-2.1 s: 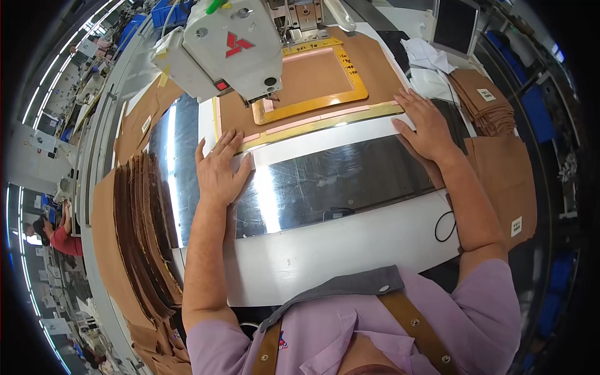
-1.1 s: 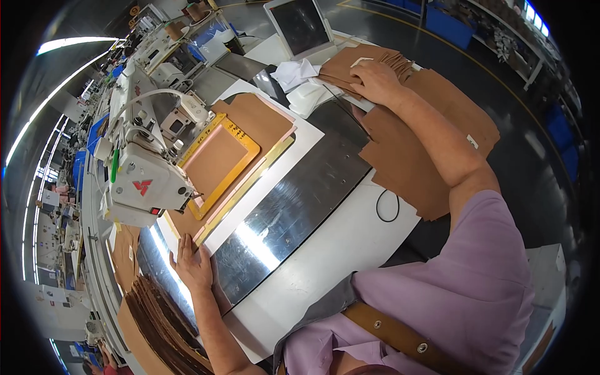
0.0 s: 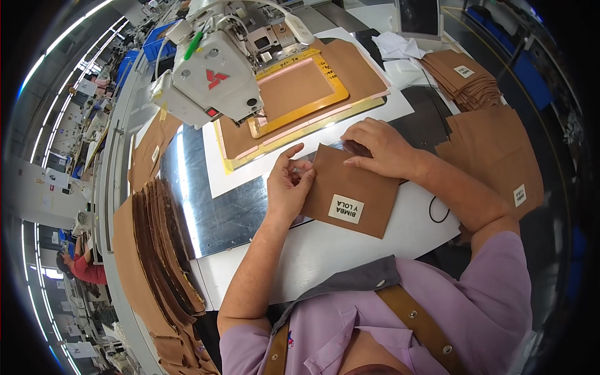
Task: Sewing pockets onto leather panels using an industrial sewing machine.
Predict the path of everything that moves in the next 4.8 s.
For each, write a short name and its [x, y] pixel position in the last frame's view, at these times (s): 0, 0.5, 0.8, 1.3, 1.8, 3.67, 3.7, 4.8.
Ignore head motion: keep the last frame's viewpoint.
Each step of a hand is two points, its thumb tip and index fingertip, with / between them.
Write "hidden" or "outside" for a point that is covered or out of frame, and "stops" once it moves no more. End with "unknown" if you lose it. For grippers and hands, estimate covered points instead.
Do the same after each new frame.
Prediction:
brown pocket with white label: [352, 190] [340, 185] [345, 174] [342, 164] [311, 115] [291, 98] [291, 98] [288, 102]
left hand: [312, 173]/[300, 148] [302, 159]/[298, 148] [296, 154]/[294, 146] [294, 134]/[291, 133] [233, 117]/[228, 114] [237, 86]/[237, 97] [236, 85]/[237, 97] [250, 101]/[254, 93]
right hand: [349, 160]/[348, 141] [344, 155]/[346, 151] [337, 142]/[339, 138] [303, 133]/[304, 128] [273, 97]/[274, 93] [313, 61]/[312, 61] [313, 60]/[312, 60] [264, 103]/[263, 88]

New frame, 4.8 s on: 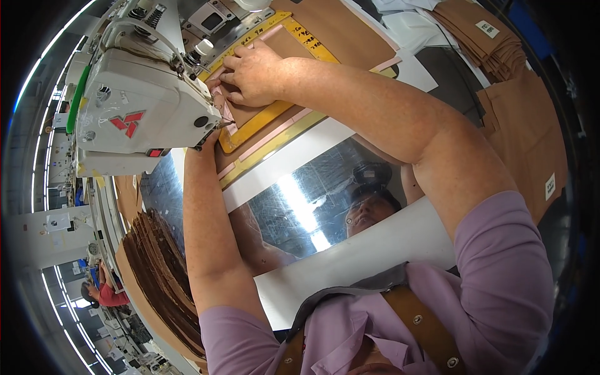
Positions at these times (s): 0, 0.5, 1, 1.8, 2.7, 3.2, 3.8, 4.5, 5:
brown pocket with white label: [262, 86] [266, 83] [265, 81] [267, 81] [271, 73] [270, 73] [271, 68] [277, 86] [283, 105]
left hand: [217, 96]/[219, 85] [217, 115]/[212, 108] [254, 144]/[241, 122] [261, 144]/[245, 120] [273, 137]/[247, 117] [273, 138]/[248, 120] [272, 134]/[251, 118] [277, 153]/[253, 135] [287, 178]/[259, 155]
right hand: [231, 97]/[227, 77] [234, 107]/[224, 82] [236, 106]/[225, 81] [243, 117]/[226, 84] [246, 110]/[230, 83] [246, 110]/[231, 83] [239, 104]/[230, 82] [242, 103]/[235, 91] [256, 115]/[242, 100]

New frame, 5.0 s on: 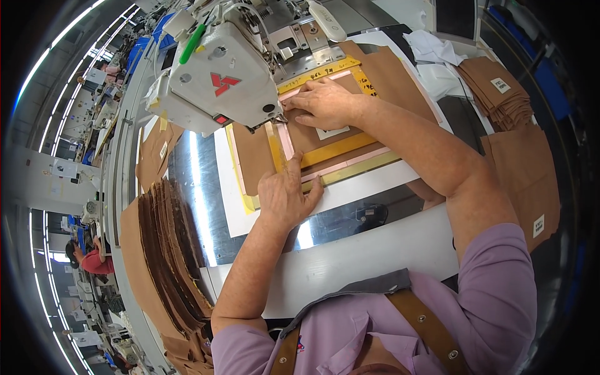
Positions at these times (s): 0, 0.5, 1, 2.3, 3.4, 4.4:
large brown panel: [345, 86] [353, 103] [355, 109] [329, 140] [297, 150] [269, 161]
brown pocket with white label: [323, 120] [331, 137] [330, 146] [324, 140] [287, 152] [268, 162]
left hand: [315, 179]/[296, 154] [320, 202]/[304, 173] [318, 180]/[306, 160] [311, 161]/[298, 131] [288, 163]/[262, 137] [261, 169]/[238, 152]
right hand: [300, 121]/[289, 107] [305, 141]/[294, 123] [307, 150]/[296, 127] [335, 142]/[336, 111] [306, 155]/[311, 122] [294, 160]/[294, 129]

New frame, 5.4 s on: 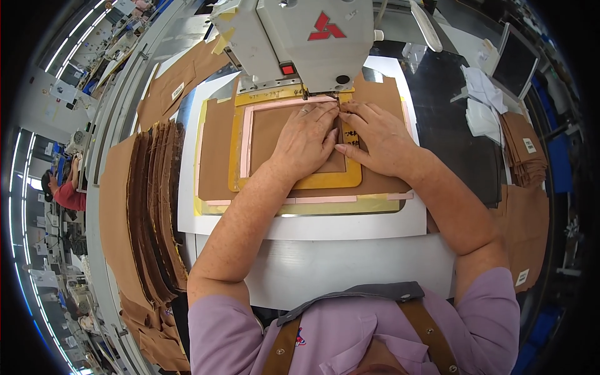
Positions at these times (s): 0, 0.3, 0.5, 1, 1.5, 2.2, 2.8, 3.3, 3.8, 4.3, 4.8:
large brown panel: [281, 136] [292, 139] [292, 138] [293, 136] [298, 127] [300, 105] [299, 95] [303, 94] [307, 94] [340, 80] [359, 77]
brown pocket with white label: [286, 139] [288, 139] [288, 138] [289, 136] [290, 128] [292, 107] [287, 95] [293, 92] [293, 92] [293, 92] [366, 78]
left hand: [332, 129]/[337, 107] [331, 135]/[334, 109] [334, 134]/[335, 108] [333, 135]/[334, 113] [331, 131]/[333, 110] [327, 153]/[327, 125] [324, 132]/[322, 105] [260, 134]/[248, 112] [231, 120]/[213, 108] [262, 122]/[248, 100] [292, 110]/[289, 105]
right hand: [341, 147]/[346, 119] [347, 152]/[346, 131] [348, 177]/[349, 168] [349, 191]/[347, 174] [343, 180]/[343, 163] [340, 156]/[341, 130] [348, 136]/[349, 106] [363, 116]/[371, 95] [368, 108]/[388, 80] [408, 107]/[425, 87] [428, 103]/[430, 91]

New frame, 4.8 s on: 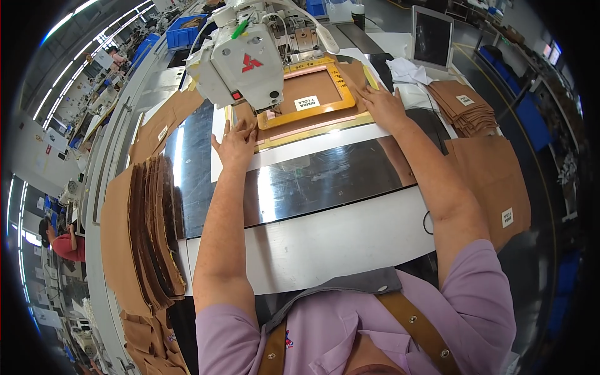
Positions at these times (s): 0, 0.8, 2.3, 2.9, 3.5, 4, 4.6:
large brown panel: [305, 97] [330, 180] [331, 181] [331, 181] [329, 180] [333, 178] [470, 175]
brown pocket with white label: [305, 95] [339, 188] [335, 185] [335, 185] [336, 185] [342, 186] [491, 181]
left hand: [253, 133]/[251, 131] [311, 213]/[296, 182] [333, 222]/[308, 178] [321, 212]/[299, 168] [247, 174]/[228, 165] [248, 177]/[242, 166] [431, 167]/[425, 155]
right hand: [362, 101]/[364, 92] [372, 179]/[364, 147] [327, 206]/[316, 171] [340, 191]/[332, 157] [397, 140]/[409, 121] [399, 130]/[404, 129] [532, 141]/[532, 144]

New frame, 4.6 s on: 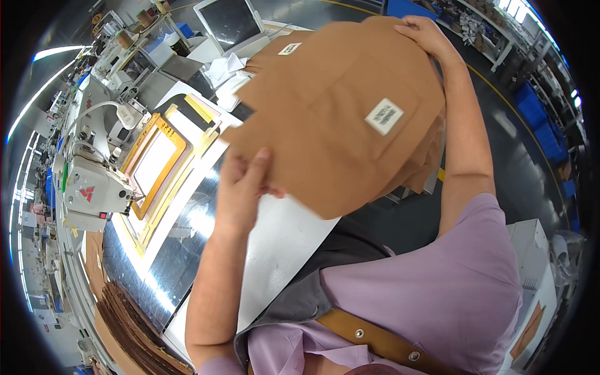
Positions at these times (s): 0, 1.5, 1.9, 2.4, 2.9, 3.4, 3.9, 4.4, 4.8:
large brown panel: [342, 112] [382, 104] stops
brown pocket with white label: [367, 101] [402, 108] stops
thin white backing strip: hidden [241, 91] [238, 91] [226, 94] [225, 95] [229, 96] [179, 197] [179, 192] [176, 179]
left hand: [265, 154]/[262, 142] [180, 247]/[174, 243] [180, 245]/[174, 241] [176, 247]/[170, 243] [175, 247]/[169, 244] [180, 243]/[175, 239] [165, 201]/[163, 199] [188, 207]/[166, 197] [192, 204]/[165, 192]
right hand: [392, 28]/[396, 31] [245, 72]/[246, 69] [241, 77]/[245, 75] [232, 81]/[233, 79] [229, 85]/[230, 84] [221, 87]/[224, 86] [193, 198]/[183, 185] [197, 203]/[188, 170] [193, 194]/[188, 160]

